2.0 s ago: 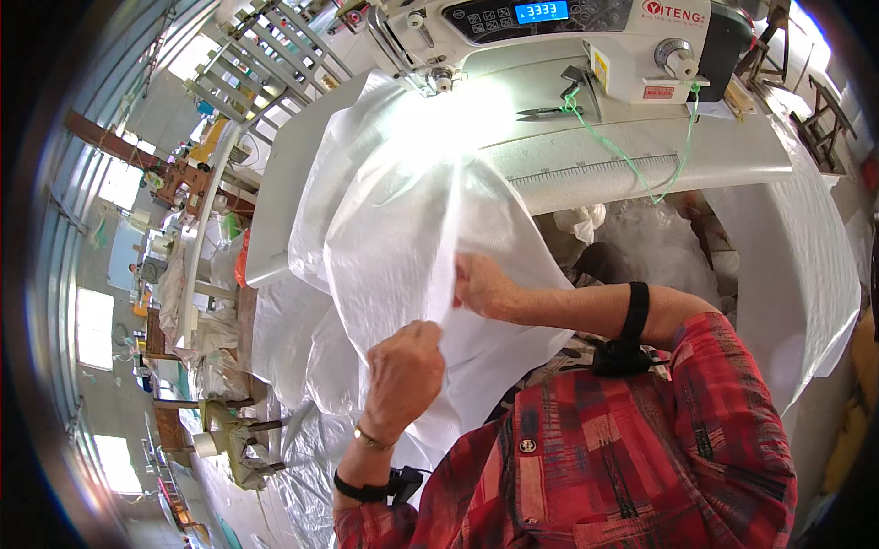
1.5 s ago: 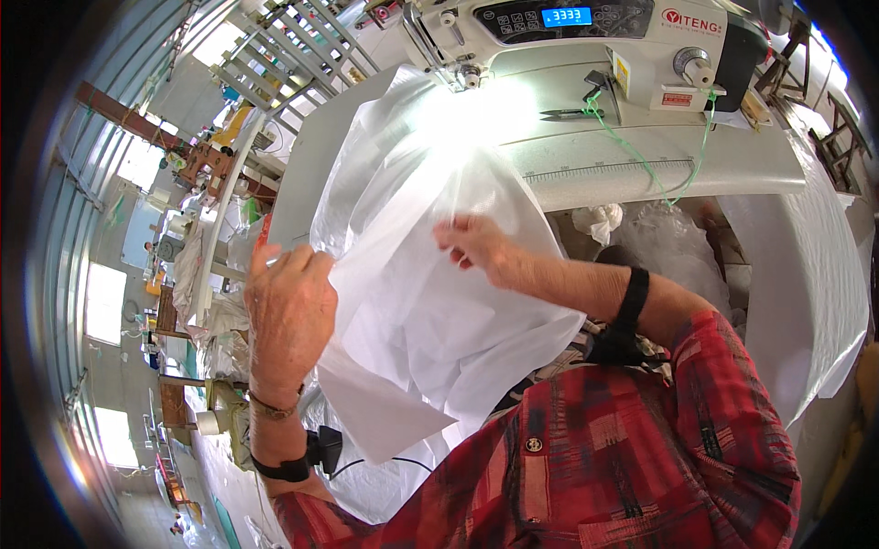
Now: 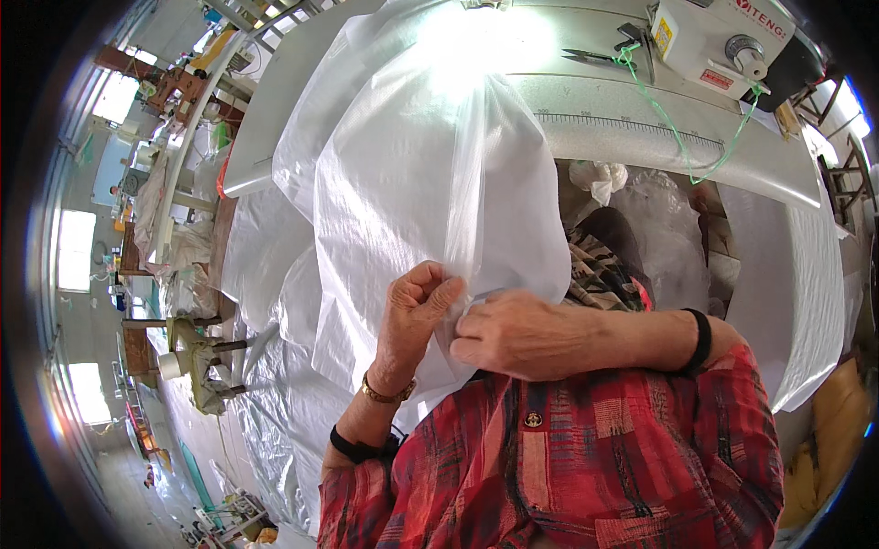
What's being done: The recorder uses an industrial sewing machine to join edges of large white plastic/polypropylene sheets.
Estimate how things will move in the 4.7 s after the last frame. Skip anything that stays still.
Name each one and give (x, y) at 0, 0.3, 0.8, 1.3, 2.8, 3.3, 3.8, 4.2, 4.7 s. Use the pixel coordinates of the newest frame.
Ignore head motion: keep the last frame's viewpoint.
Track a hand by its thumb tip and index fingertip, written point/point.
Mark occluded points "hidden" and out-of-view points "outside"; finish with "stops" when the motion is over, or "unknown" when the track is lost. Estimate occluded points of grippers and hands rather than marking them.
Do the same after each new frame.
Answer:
large white woven plastic sheet: (419, 192) (419, 200) (391, 196) (395, 185) (362, 214) (357, 216) (375, 202) (397, 162) (391, 130)
left hand: (456, 280)/(455, 287) (457, 283)/(448, 293) (462, 287)/(460, 286) (397, 267)/(394, 275) (440, 265)/(427, 246) (415, 267)/(413, 249) (442, 269)/(446, 251) (489, 271)/(497, 260) (470, 214)/(468, 212)
right hand: (486, 355)/(474, 342) (586, 297)/(572, 282) (483, 345)/(479, 335) (474, 262)/(462, 236) (463, 206)/(456, 194) (459, 162)/(466, 139) (469, 118)/(478, 89) (474, 101)/(496, 71) (473, 106)/(488, 67)

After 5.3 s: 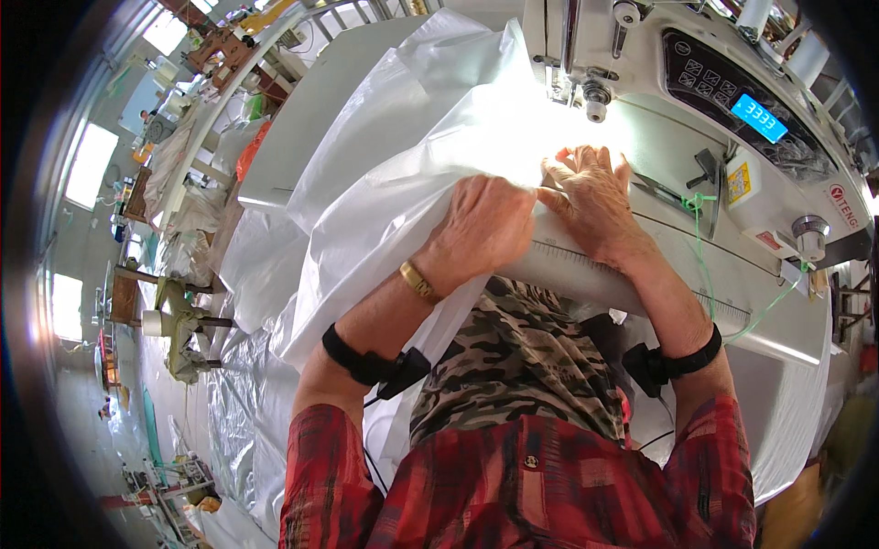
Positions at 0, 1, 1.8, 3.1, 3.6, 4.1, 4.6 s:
large white woven plastic sheet: (398, 192) (414, 245) (463, 298) (446, 303) (452, 290) (451, 297) (447, 310)
left hand: (517, 211)/(503, 217) (421, 194)/(428, 178) (469, 254)/(454, 180) (478, 394)/(461, 386) (469, 384)/(466, 383) (460, 376)/(455, 385) (460, 386)/(447, 397)
right hand: (539, 195)/(550, 168) (493, 349)/(469, 335) (614, 392)/(619, 378) (486, 471)/(487, 463) (456, 443)/(470, 433) (502, 444)/(509, 428) (592, 405)/(606, 390)

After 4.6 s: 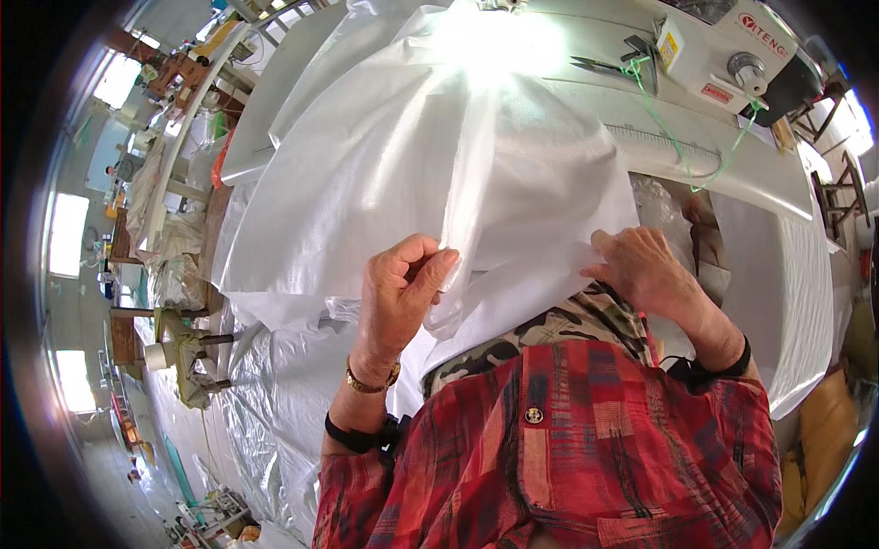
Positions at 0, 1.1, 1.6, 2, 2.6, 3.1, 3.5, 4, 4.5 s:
large white woven plastic sheet: (426, 185) (394, 175) (409, 112) (346, 149) (310, 132) (271, 59) (313, 143) (336, 173) (336, 191)
left hand: (451, 249)/(442, 270) (416, 243)/(412, 257) (381, 129)/(367, 132) (425, 264)/(417, 264) (439, 263)/(427, 265) (350, 241)/(344, 237) (441, 282)/(437, 281) (441, 274)/(437, 282) (440, 278)/(443, 291)
right hand: (594, 269)/(603, 251) (462, 353)/(447, 325) (318, 248)/(302, 213) (395, 261)/(388, 225) (373, 205)/(377, 171) (373, 193)/(366, 169) (428, 259)/(410, 242) (467, 232)/(456, 219) (461, 261)/(448, 256)

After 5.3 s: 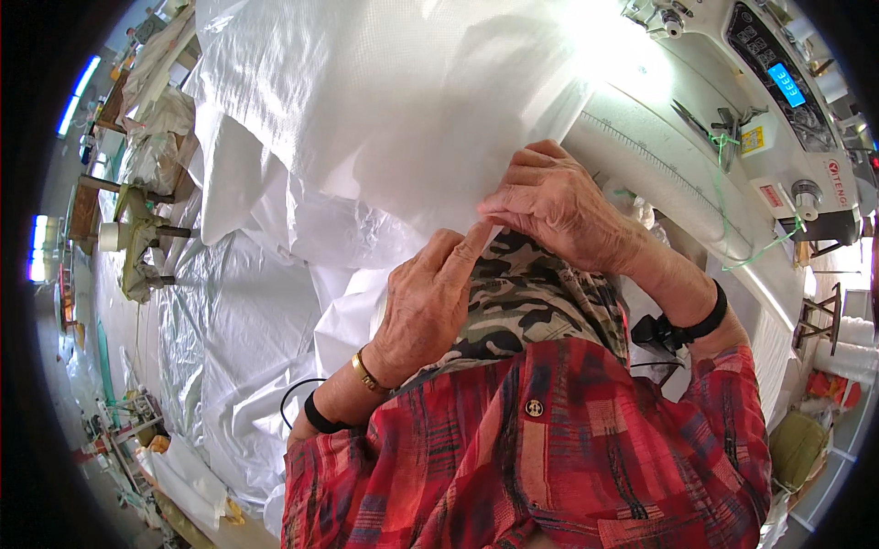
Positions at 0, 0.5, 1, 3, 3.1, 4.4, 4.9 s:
large white woven plastic sheet: (391, 124) (399, 108) (414, 91) (442, 10) (447, 7) (452, 8) (450, 45)
left hand: (474, 265)/(486, 216) (489, 243)/(503, 226) (498, 269)/(517, 249) (578, 114)/(573, 105) (581, 108)/(576, 99) outside outside
right hand: (494, 222)/(499, 210) (530, 189)/(556, 163) (565, 118)/(582, 92) (608, 81)/(606, 78) (606, 81)/(606, 78) (612, 83)/(610, 78) (609, 94)/(607, 77)

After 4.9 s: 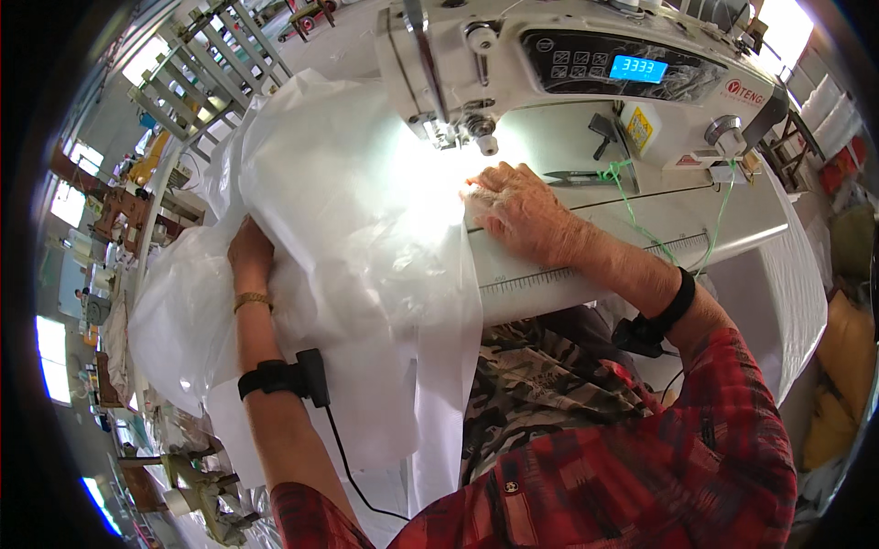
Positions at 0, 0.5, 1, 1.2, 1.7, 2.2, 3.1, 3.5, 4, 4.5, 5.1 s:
large white woven plastic sheet: (336, 268) (327, 332) (331, 336) (332, 341) (333, 380) (334, 380) (369, 370) (294, 367) (349, 391) (365, 392) (313, 432)
left hand: (257, 227)/(260, 218) (237, 316)/(237, 312) (230, 340)/(230, 336) (229, 342)/(230, 338) (194, 437)/(183, 425) (473, 417)/(476, 410) (322, 400)/(312, 393) (295, 425)/(287, 422) (444, 361)/(422, 354) (236, 471)/(242, 458) unknown
right hand: (486, 218)/(473, 199) (480, 215)/(469, 207) (477, 218)/(478, 213) (474, 220)/(473, 216) (494, 186)/(481, 178) (492, 401)/(480, 391) (608, 410)/(599, 404) (548, 391)/(541, 385) (459, 291)/(441, 276) (434, 292)/(424, 266) (339, 380)/(339, 368)

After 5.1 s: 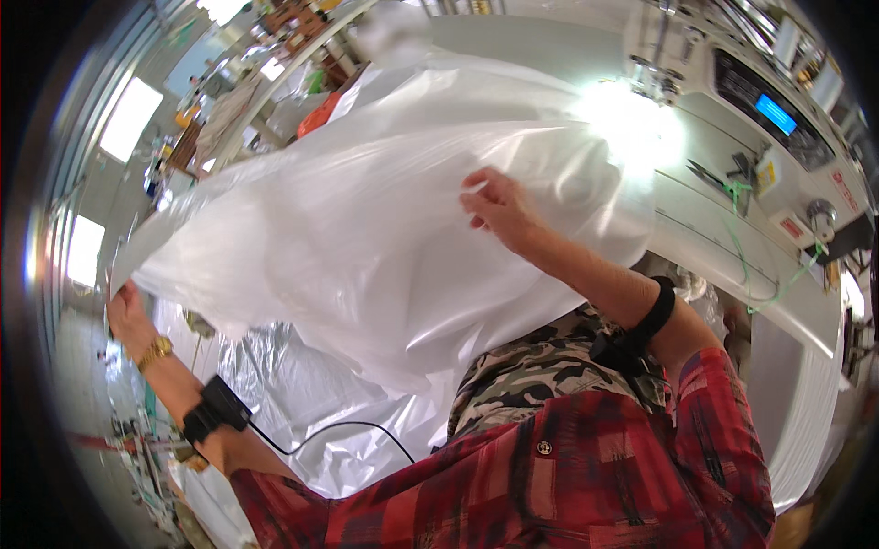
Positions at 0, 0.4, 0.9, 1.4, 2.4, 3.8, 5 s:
large white woven plastic sheet: (391, 233) (413, 225) (411, 218) (430, 224) (483, 196) (494, 206) (513, 169)
left hand: (124, 278)/(122, 269) (115, 279)/(119, 270) (110, 278)/(116, 269) (167, 328)/(162, 319) (543, 206)/(551, 165) (531, 101)/(535, 93) (565, 25)/(549, 24)
right hand: (461, 193)/(464, 189) (474, 236)/(479, 233) (443, 220)/(437, 233) (592, 150)/(596, 169) (631, 169)/(644, 170) (633, 163)/(647, 171) (616, 219)/(620, 209)

